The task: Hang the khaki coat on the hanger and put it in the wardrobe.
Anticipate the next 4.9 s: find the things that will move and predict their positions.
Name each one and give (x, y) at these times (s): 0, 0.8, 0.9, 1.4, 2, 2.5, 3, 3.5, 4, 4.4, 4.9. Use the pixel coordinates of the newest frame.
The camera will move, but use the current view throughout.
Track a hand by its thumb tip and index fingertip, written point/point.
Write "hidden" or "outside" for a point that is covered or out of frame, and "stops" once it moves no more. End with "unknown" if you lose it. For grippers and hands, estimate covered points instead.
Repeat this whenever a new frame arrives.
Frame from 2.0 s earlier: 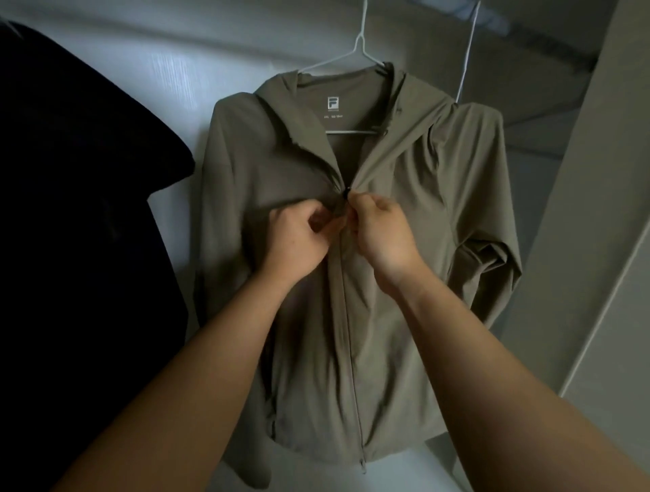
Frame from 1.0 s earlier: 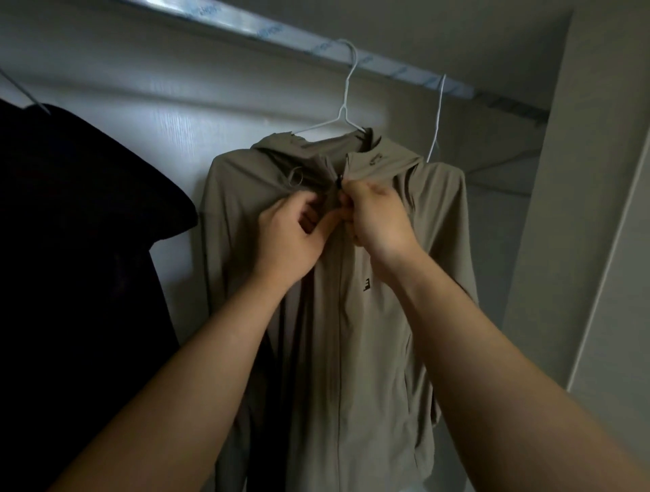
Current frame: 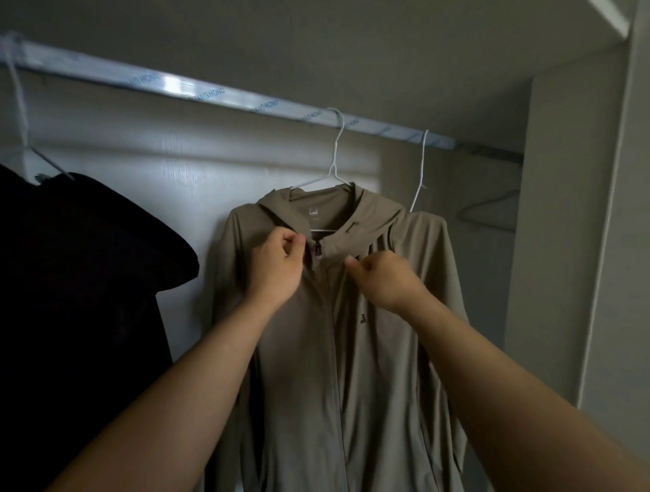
khaki zip-up hooded jacket: (333, 360) (337, 338) (337, 336) (336, 341) (328, 332) (315, 326) (331, 319) (347, 310) (327, 313) (325, 301) (328, 287)
white wire hanger: (332, 174) (332, 174) (333, 167) (331, 169) (329, 167) (327, 175) (327, 175) (329, 173) (324, 163) stops
left hand: (300, 234)/(300, 243) (351, 216)/(340, 207) (371, 198)/(359, 190) (362, 184)/(361, 187) (351, 182)/(353, 186) (283, 165)/(290, 173) (226, 228)/(237, 237) (237, 266)/(247, 276) (277, 164)/(270, 209) (287, 209)/(290, 218) (275, 203)/(276, 210)
right hand: (347, 257)/(365, 284) (418, 219)/(438, 204) (436, 217)/(446, 209) (467, 283)/(458, 292) (439, 247)/(428, 259) (368, 212)/(373, 192) (267, 204)/(279, 195) (305, 186)/(307, 191) (325, 165)/(325, 158) (348, 174)/(357, 194) (386, 182)/(385, 183)

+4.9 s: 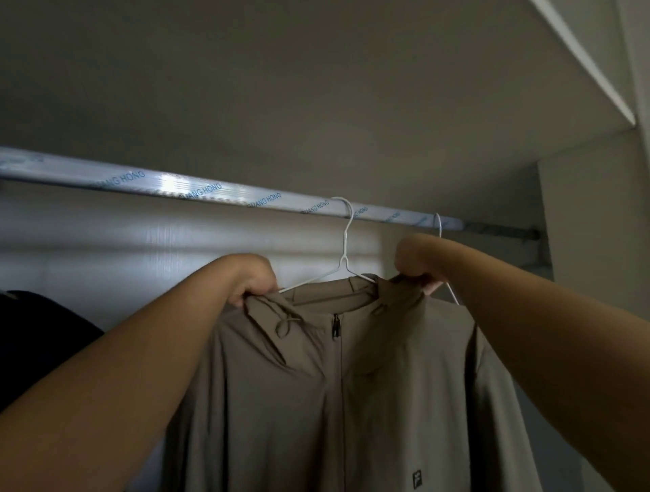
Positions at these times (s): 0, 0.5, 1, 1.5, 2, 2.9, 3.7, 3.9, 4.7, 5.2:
khaki zip-up hooded jacket: (343, 411) (346, 417) (349, 432) (353, 441) (345, 436) (360, 429) (401, 432) (399, 432) (393, 429) (388, 429)
white wire hanger: (343, 268) (343, 268) (343, 268) (343, 268) (343, 268) (343, 268) (343, 268) (382, 267) (375, 257) (370, 257)
left hand: (273, 300)/(274, 308) (287, 289)/(285, 260) (252, 289)/(256, 297) (258, 299)/(254, 320) (267, 281)/(267, 296) (301, 269)/(290, 294) (457, 308)/(425, 288) (438, 280)/(421, 286) (399, 252)/(390, 275) (414, 256)/(389, 286)
right hand: (402, 271)/(400, 271) (404, 266)/(409, 272) (407, 253)/(414, 269) (432, 288)/(446, 314) (460, 294)/(461, 323) (438, 277)/(441, 293) (434, 245)/(439, 251) (417, 233)/(411, 251) (506, 294)/(496, 318) (481, 281)/(479, 295)

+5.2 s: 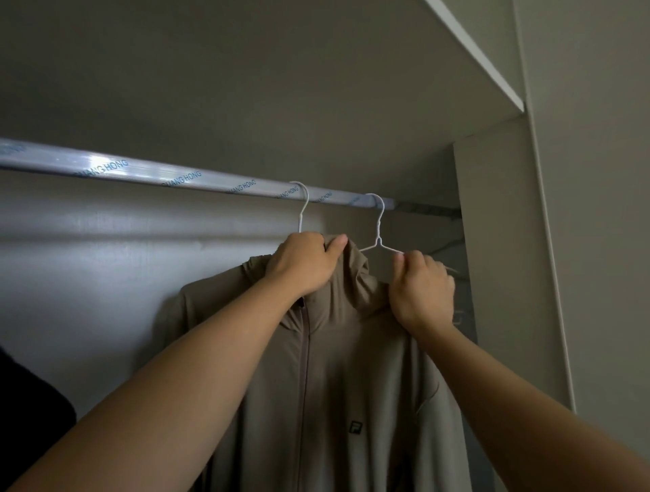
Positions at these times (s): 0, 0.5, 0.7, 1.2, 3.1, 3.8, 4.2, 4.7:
khaki zip-up hooded jacket: (320, 396) (313, 394) (316, 392) (315, 391) (319, 375) (308, 375) (309, 374) (317, 378)
left hand: (342, 233)/(320, 263) (258, 251)/(242, 285) (247, 252)/(223, 279) (213, 279)/(220, 280) (243, 292)/(234, 296) (231, 259)/(254, 259) (220, 259)/(221, 265) (234, 273)/(231, 272)
right hand: (402, 254)/(403, 267) (347, 256)/(351, 263) (351, 252)/(351, 264) (345, 238)/(349, 258) (347, 258)/(350, 259) (375, 243)/(370, 245) (369, 236)/(373, 232) (371, 244)/(373, 242)

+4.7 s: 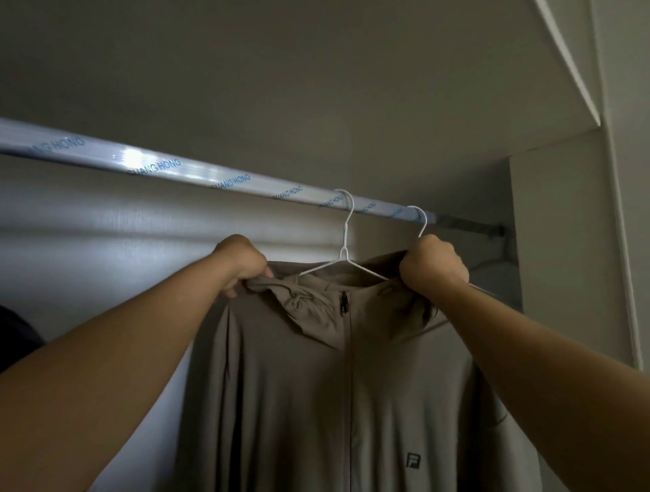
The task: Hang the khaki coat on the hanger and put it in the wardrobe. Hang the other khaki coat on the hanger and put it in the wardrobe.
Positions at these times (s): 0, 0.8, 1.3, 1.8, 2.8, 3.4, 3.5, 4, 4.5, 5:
khaki zip-up hooded jacket: (350, 401) (354, 412) (355, 418) (331, 448) (286, 470) (286, 470) (286, 470) hidden hidden hidden
white wire hanger: (343, 259) (343, 259) (345, 259) (317, 256) (204, 256) (204, 256) (204, 256) hidden hidden hidden
white wire hanger: (421, 233) (421, 233) (421, 233) (421, 233) (447, 286) (397, 279) (417, 283) (624, 360) hidden hidden
left hand: (268, 281)/(265, 280) (275, 259)/(276, 285) (287, 250)/(276, 279) (319, 240)/(305, 275) (403, 277)/(398, 282) (354, 264)/(349, 258) (375, 263)/(371, 260) (562, 310)/(522, 318) unknown
right hand: (415, 260)/(416, 258) (414, 259)/(416, 277) (408, 265)/(419, 286) (382, 283)/(397, 301) (453, 292)/(454, 278) (407, 265)/(400, 277) (429, 264)/(421, 276) (585, 321)/(615, 362) unknown

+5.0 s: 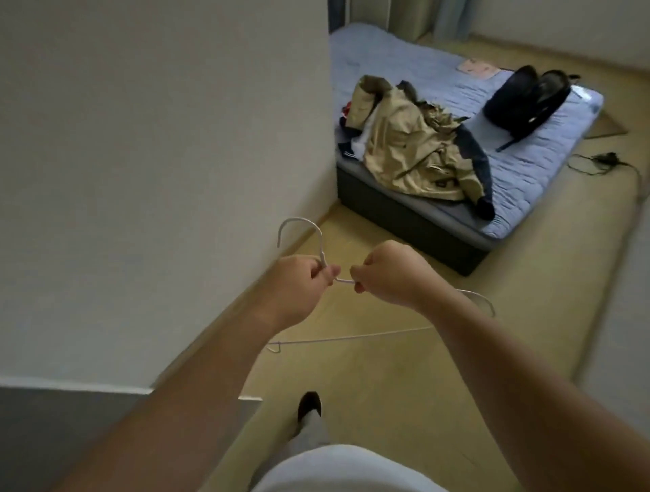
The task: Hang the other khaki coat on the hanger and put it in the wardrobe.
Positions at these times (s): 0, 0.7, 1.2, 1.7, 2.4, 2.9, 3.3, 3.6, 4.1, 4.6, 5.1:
white wire hanger: (340, 299) (447, 139) (466, 80) (454, 93) (524, 136) (537, 159) (541, 121) (533, 105) (524, 70) (543, 15) (534, 56)
khaki and black hooded coat: (418, 147) (418, 147) (418, 147) (418, 147) (411, 141) (415, 145) (430, 128) (438, 120) (424, 141) (442, 145) (412, 116)
left hand: (336, 264)/(330, 285) (455, 126)/(455, 134) (471, 70)/(471, 77) (423, 89)/(422, 93) (486, 154)/(475, 160) (494, 165)/(490, 165) (501, 92)/(509, 89) (517, 47)/(537, 31) (469, 55)/(472, 56) (475, 54)/(486, 45) outside
right hand: (350, 272)/(355, 289) (455, 136)/(462, 143) (463, 74)/(460, 86) (454, 91)/(449, 101) (527, 137)/(518, 143) (533, 158)/(527, 169) (535, 114)/(526, 129) (532, 81)/(517, 100) (503, 69)/(504, 65) (515, 27)/(519, 27) (523, 16)/(507, 48)

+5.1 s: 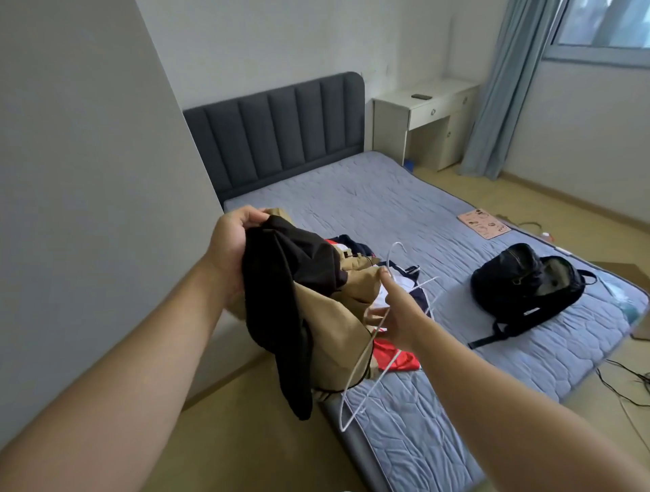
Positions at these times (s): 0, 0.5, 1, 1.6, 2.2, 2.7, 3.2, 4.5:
white wire hanger: (388, 330) (368, 279) (368, 242) (412, 281) (442, 223) (429, 203) (480, 217) (407, 333)
khaki and black hooded coat: (305, 309) (299, 335) (356, 354) (362, 346) (372, 320) (409, 342) (412, 351) (337, 367)
left hand: (270, 219)/(275, 226) (243, 225)/(236, 236) (346, 245)/(340, 232) (369, 201)/(383, 205) (299, 219)/(311, 217) (354, 250)/(353, 268) (381, 272)/(395, 272) (306, 265)/(298, 262)
right hand: (378, 269)/(371, 294) (344, 245)/(357, 244) (335, 212)/(340, 215) (353, 287)/(367, 269) (425, 217)/(413, 208) (439, 221)/(428, 213) (485, 235)/(473, 228) (416, 309)/(427, 337)

